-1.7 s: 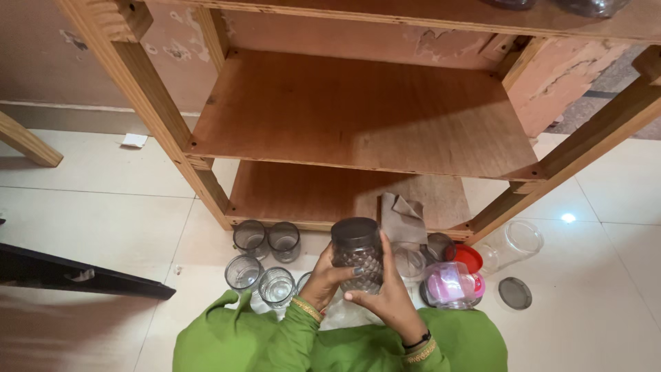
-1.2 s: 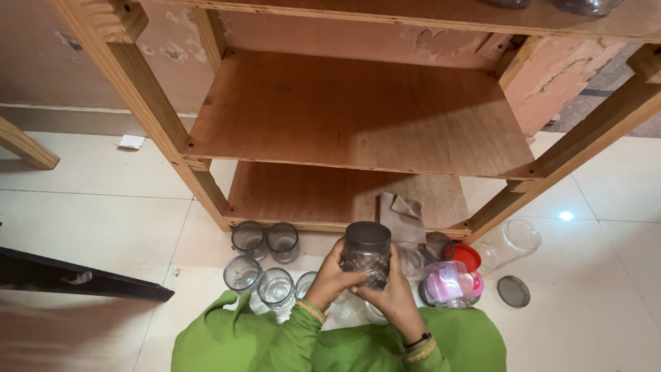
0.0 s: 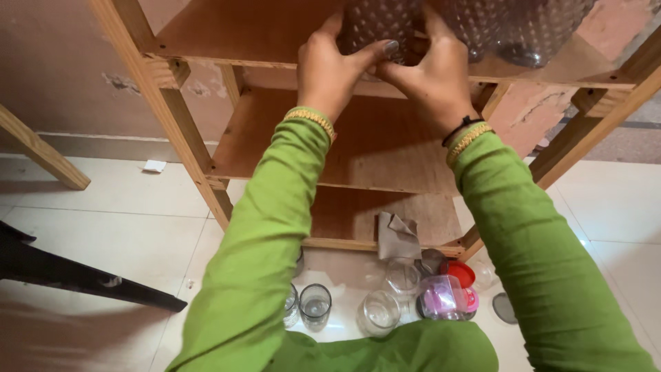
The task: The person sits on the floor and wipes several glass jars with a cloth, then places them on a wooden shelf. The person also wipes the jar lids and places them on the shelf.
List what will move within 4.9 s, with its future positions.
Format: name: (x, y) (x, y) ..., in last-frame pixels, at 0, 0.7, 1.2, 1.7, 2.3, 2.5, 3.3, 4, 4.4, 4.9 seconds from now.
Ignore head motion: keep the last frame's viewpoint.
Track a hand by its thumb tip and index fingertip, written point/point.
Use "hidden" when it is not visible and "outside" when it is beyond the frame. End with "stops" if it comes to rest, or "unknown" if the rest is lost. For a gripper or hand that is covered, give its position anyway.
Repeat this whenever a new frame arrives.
textured smoky jar with dark lid: (380, 25) (380, 6) (386, 15) (392, 18) (398, 20) (396, 24) (400, 46) (400, 46) hidden hidden
left hand: (389, 45)/(362, 19) (388, 35)/(363, 13) (385, 38)/(361, 7) (376, 39)/(364, 12) (386, 37)/(362, 22) (386, 41)/(362, 31) (372, 41)/(367, 32) (343, 221)/(338, 201) (342, 259)/(342, 253) (350, 277)/(344, 263)
right hand: (374, 59)/(405, 3) (377, 54)/(404, 13) (399, 45)/(421, 2) (395, 65)/(399, 60) (379, 91)/(382, 65) (379, 92)/(383, 66) (382, 95)/(383, 64) (390, 160)/(395, 129) (407, 262)/(405, 257) (374, 272)/(382, 260)

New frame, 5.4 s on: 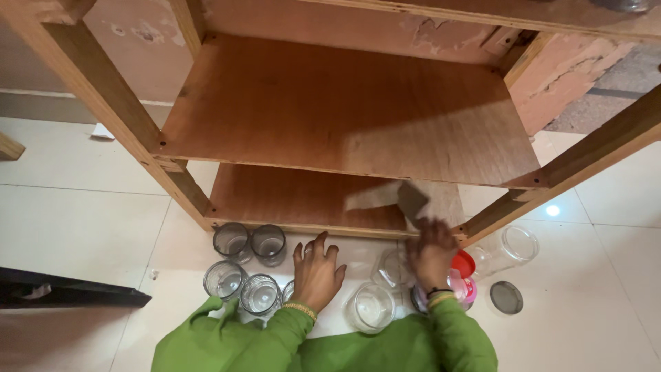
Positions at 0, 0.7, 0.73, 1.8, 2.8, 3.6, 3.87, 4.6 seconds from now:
open textured smoky jar: hidden hidden hidden (347, 271) (333, 259) (339, 268) (326, 259) (336, 272)
grey-beige cloth: (412, 205) (428, 231) (427, 231) (421, 267) (344, 280) (351, 289) (317, 274) (354, 279)
right hand: (409, 238)/(422, 217) (422, 259)/(425, 255) (422, 259)/(426, 255) (430, 271)/(444, 259) (349, 314)/(355, 266) (362, 261)/(363, 237) (322, 285)/(330, 250) (358, 260)/(354, 242)

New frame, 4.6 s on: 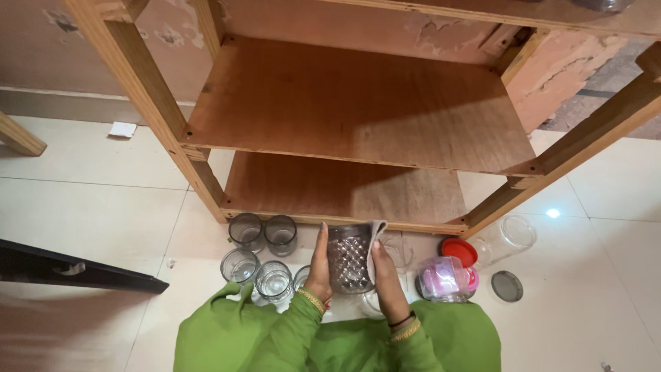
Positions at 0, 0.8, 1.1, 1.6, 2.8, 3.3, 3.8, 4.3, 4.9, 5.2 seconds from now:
open textured smoky jar: (350, 258) (345, 248) (343, 255) (346, 254) (349, 251) (346, 250) (355, 262) (349, 254) (368, 249) (367, 259)
grey-beige cloth: (375, 248) (357, 238) (348, 252) (350, 257) (360, 248) (350, 247) (379, 252) (376, 254) (430, 245) (382, 264)
left hand: (322, 228)/(348, 233) (326, 228)/(346, 231) (326, 230)/(349, 231) (328, 232)/(343, 230) (339, 234)/(350, 232) (328, 236)/(345, 233) (325, 235)/(345, 238) (339, 242)/(342, 228) (375, 277)/(357, 225) (370, 280)/(377, 245)
right hand: (373, 243)/(367, 229) (345, 258)/(361, 225) (351, 254)/(363, 224) (359, 255)/(364, 231) (349, 271)/(361, 243) (344, 278)/(350, 249) (384, 253)/(372, 239) (382, 255)/(368, 247) (447, 252)/(437, 246) (386, 277)/(380, 256)

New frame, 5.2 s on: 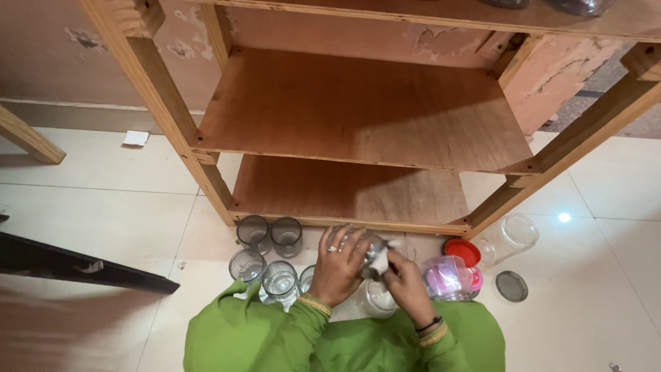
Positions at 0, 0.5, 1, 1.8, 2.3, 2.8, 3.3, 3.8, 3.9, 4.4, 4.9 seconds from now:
open textured smoky jar: (364, 254) (373, 265) (362, 259) (359, 265) (360, 265) (358, 261) (366, 259) (382, 255) (378, 256) (379, 259) (369, 258)
grey-beige cloth: (379, 260) (373, 264) (359, 252) (358, 258) (358, 258) (358, 255) (364, 249) (383, 251) (380, 251) (381, 259) (383, 267)
left hand: (367, 275)/(373, 240) (368, 291)/(375, 244) (360, 253)/(351, 233) (349, 245)/(350, 239) (353, 247)/(348, 240) (352, 245)/(351, 236) (348, 241)/(353, 233) (358, 260)/(375, 234) (374, 273)/(393, 256) (375, 278)/(389, 262) (369, 275)/(370, 236)
right hand: (384, 273)/(377, 253) (364, 283)/(358, 272) (352, 268)/(349, 257) (346, 269)/(347, 247) (347, 272)/(345, 251) (347, 267)/(351, 244) (358, 260)/(361, 241) (389, 252)/(382, 240) (390, 254)/(384, 244) (376, 278)/(372, 269) (390, 285)/(386, 269)

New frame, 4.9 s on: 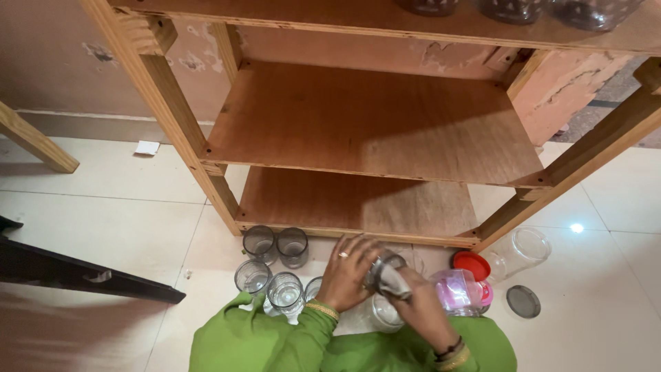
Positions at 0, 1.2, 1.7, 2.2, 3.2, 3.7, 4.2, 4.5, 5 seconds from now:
open textured smoky jar: (378, 270) (358, 257) (362, 265) (365, 266) (361, 260) (364, 262) (349, 252) (344, 250) (345, 245)
grey-beige cloth: (391, 279) (365, 255) (374, 263) (383, 262) (368, 267) (386, 269) (403, 275) (376, 256) (368, 280)
left hand: (377, 287)/(379, 247) (349, 254)/(351, 240) (358, 259)/(361, 239) (353, 255)/(359, 241) (351, 254)/(346, 241) (364, 262)/(359, 245) (326, 245)/(347, 237) (322, 245)/(343, 238) (326, 241)/(340, 235)
right hand: (398, 298)/(394, 282) (365, 279)/(375, 246) (377, 277)/(391, 244) (387, 265)/(388, 238) (353, 286)/(374, 254) (381, 271)/(389, 254) (407, 278)/(400, 271) (375, 272)/(373, 258) (371, 282)/(369, 267)

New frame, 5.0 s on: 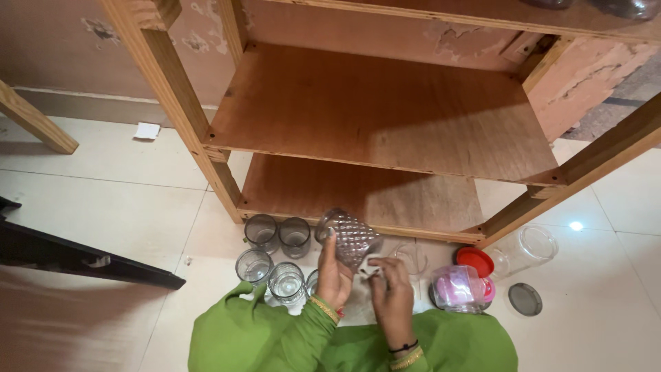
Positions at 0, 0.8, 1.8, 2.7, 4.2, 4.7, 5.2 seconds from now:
open textured smoky jar: (349, 239) (371, 248) (361, 190) (345, 193) stops
grey-beige cloth: (372, 275) (414, 266) (508, 299) (377, 290) (364, 250) (371, 263) (381, 265)
dark grey jar lid: (525, 299) (525, 299) (527, 293) (359, 256) (354, 268) (357, 261) (372, 254)
left hand: (329, 234)/(344, 228) (371, 258)/(359, 226) (368, 208)/(345, 175) (341, 227)/(367, 230) (351, 237)/(366, 233) (349, 238)/(364, 238) (360, 244)/(364, 249)
right hand: (374, 277)/(373, 263) (417, 261)/(413, 262) (503, 303)/(518, 298) (380, 284)/(380, 259) (367, 273)/(356, 258) (382, 277)/(370, 261) (388, 283)/(392, 256)

